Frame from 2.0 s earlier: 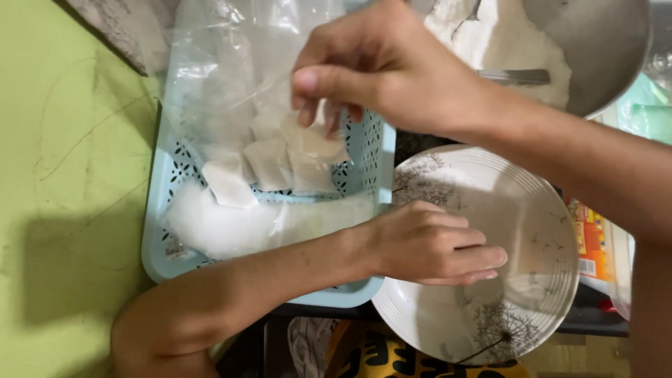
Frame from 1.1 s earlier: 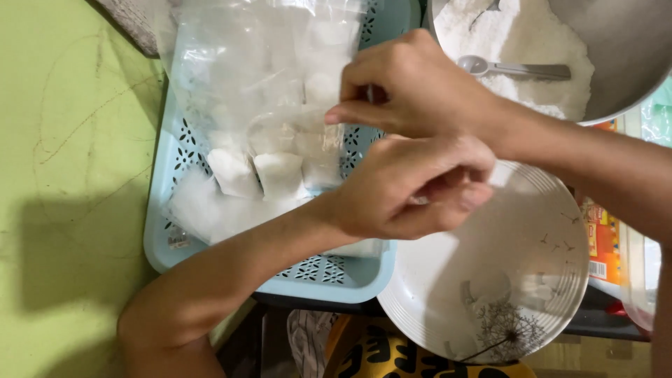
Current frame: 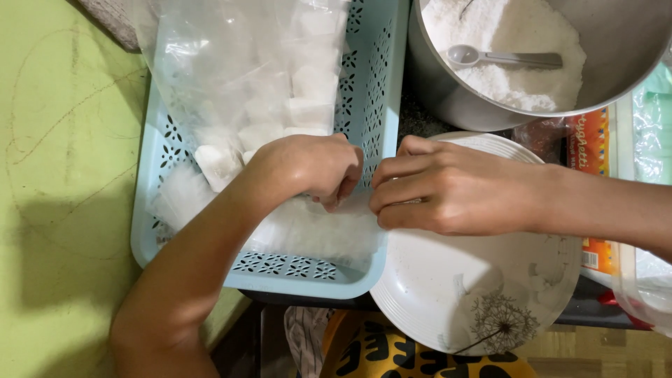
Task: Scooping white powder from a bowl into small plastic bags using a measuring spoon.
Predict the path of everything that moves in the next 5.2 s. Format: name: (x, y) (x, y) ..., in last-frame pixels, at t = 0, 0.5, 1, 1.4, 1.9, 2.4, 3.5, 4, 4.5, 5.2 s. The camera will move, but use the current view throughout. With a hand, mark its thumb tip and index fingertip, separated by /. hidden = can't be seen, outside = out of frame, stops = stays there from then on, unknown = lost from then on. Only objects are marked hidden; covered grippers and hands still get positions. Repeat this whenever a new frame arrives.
small clear plastic bag: (320, 220) (354, 214) (372, 209) (437, 194) (462, 210) (450, 228) (473, 242) (461, 240) (445, 247) (459, 250)
left hand: (319, 200)/(328, 204) (364, 210)/(362, 180) (410, 227)/(403, 204) (407, 187)/(399, 180) (446, 203)/(462, 192) (433, 173)/(449, 144) (442, 194)/(453, 163) (441, 192)/(454, 162) (442, 198)/(438, 199) (456, 208)/(433, 194)
right hand: (380, 223)/(389, 220) (415, 217)/(430, 221) (427, 217)/(442, 228) (517, 188)/(502, 193) (469, 223)/(471, 169) (468, 186)/(468, 176) (471, 186)/(468, 172) (461, 204)/(487, 192) (478, 222)/(497, 211) (480, 206)/(485, 189)

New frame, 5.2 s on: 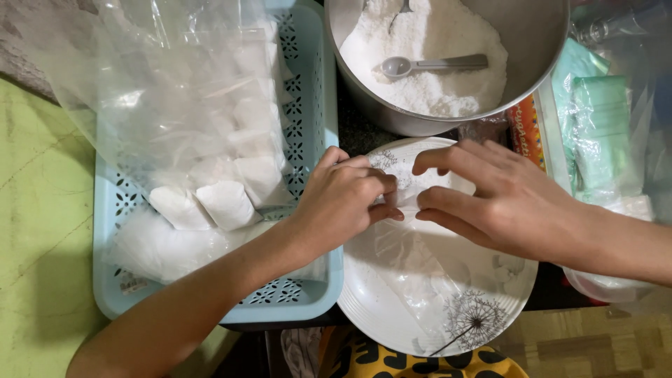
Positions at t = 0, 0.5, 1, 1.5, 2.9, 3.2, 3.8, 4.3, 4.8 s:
grey measuring spoon: (430, 65) (430, 65) (430, 65) (421, 62) (401, 68) (441, 26) (459, 79) (468, 80) (477, 166)
small clear plastic bag: (415, 257) (430, 253) (425, 250) (417, 242) stops
left hand: (407, 216)/(385, 205) (395, 213)/(394, 200) (399, 212)/(394, 204) (399, 206)/(391, 203) (397, 203)/(393, 203) stops
right hand: (422, 214)/(423, 197) (428, 232)/(417, 228) (445, 143)/(439, 143) (442, 63)/(443, 61) (429, 57)/(409, 59) (500, 9)/outside (476, 81)/(467, 72) (488, 90)/(470, 76) (501, 171)/(478, 154)

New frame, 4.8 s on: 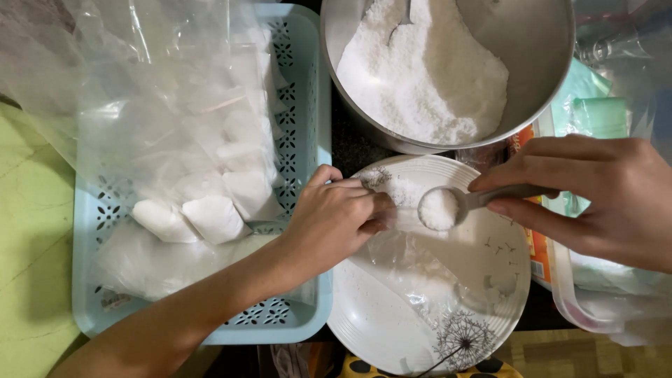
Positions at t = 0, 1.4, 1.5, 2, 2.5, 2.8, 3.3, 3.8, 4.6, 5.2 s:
grey measuring spoon: (472, 200) (414, 71) (413, 84) (444, 92) (470, 177) (461, 191) (436, 205) (445, 52) (448, 95) (473, 213)
left hand: (388, 222)/(369, 224) (385, 225)/(393, 211) (387, 227)/(393, 209) (384, 227)/(391, 209) (386, 222)/(382, 216) (392, 225)/(387, 220) (389, 220)/(390, 215) (385, 219)/(390, 217) (379, 214)/(383, 212) (390, 214)/(383, 204)
right hand: (497, 207)/(474, 188) (472, 50)/(420, 62) (440, 74)/(425, 75) (467, 92)/(454, 85) (491, 186)/(469, 166) (482, 197)/(468, 178) (488, 201)/(461, 192) (465, 42)/(458, 30) (472, 91)/(460, 90) (496, 216)/(469, 206)

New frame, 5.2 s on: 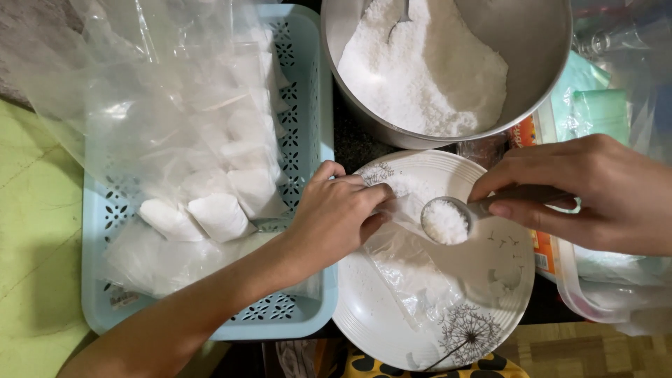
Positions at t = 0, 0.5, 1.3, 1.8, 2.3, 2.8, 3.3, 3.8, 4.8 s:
grey measuring spoon: (476, 209) (445, 195) (441, 54) (432, 107) (466, 120) (463, 191) (431, 202) (452, 58) (450, 102)
right hand: (499, 212)/(472, 202) (473, 194)/(470, 177) (463, 50)/(455, 35) (450, 106)/(439, 102) (491, 129)/(471, 110) (488, 199)/(466, 180) (487, 201)/(455, 192) (480, 52)/(473, 38) (472, 101)/(457, 98)

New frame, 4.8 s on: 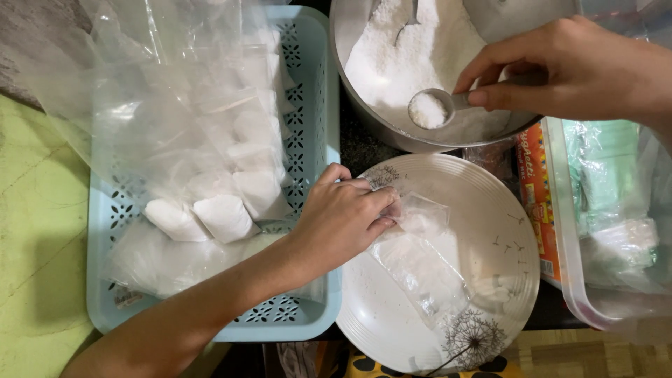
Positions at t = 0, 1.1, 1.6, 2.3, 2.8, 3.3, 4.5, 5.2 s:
grey measuring spoon: (457, 102) (438, 199) (432, 210) (420, 91) (441, 102) (465, 168) (464, 101) (430, 92)
left hand: (396, 218)/(386, 212) (397, 219)/(394, 213) (392, 225)/(392, 212) (386, 223)/(389, 209) (389, 218)/(389, 209) (393, 218)/(385, 207) (382, 217)/(388, 205) (380, 218)/(389, 207)
right hand: (480, 100)/(464, 97) (472, 200)/(466, 190) (480, 211)/(448, 208) (447, 78)/(429, 86) (459, 98)/(447, 95) (488, 174)/(461, 158) (496, 103)/(494, 88) (453, 83)/(445, 85)

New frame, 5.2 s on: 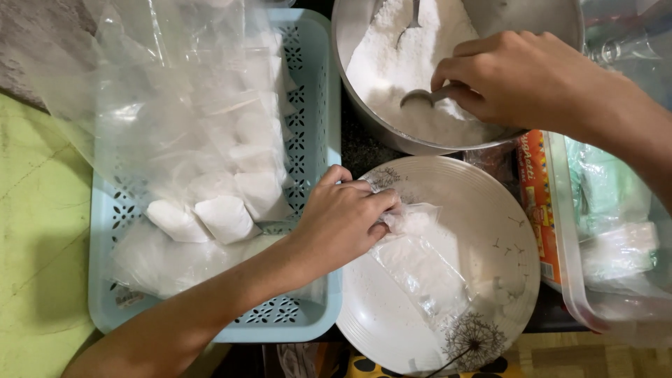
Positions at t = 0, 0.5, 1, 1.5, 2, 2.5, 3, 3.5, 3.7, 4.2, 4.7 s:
grey measuring spoon: (433, 97) (457, 94) (464, 183) (434, 203) (428, 250) (457, 132) (422, 88) (451, 92) (462, 95) (466, 198) (477, 196)
left hand: (382, 221)/(391, 210) (380, 220)/(392, 208) (385, 219)/(384, 210) (389, 222)/(390, 208) (395, 228)/(392, 203) (400, 230)/(393, 208) (405, 237)/(393, 208) (404, 235)/(393, 207) (404, 232)/(394, 205) (408, 231)/(384, 210) (404, 219)/(399, 190)
right hand: (456, 88)/(447, 90) (482, 92)/(471, 87) (487, 190)/(467, 173) (467, 197)/(454, 194) (443, 230)/(431, 226) (474, 145)/(464, 116) (444, 84)/(432, 83) (477, 84)/(466, 81) (487, 98)/(483, 89) (488, 213)/(466, 187) (499, 209)/(478, 188)

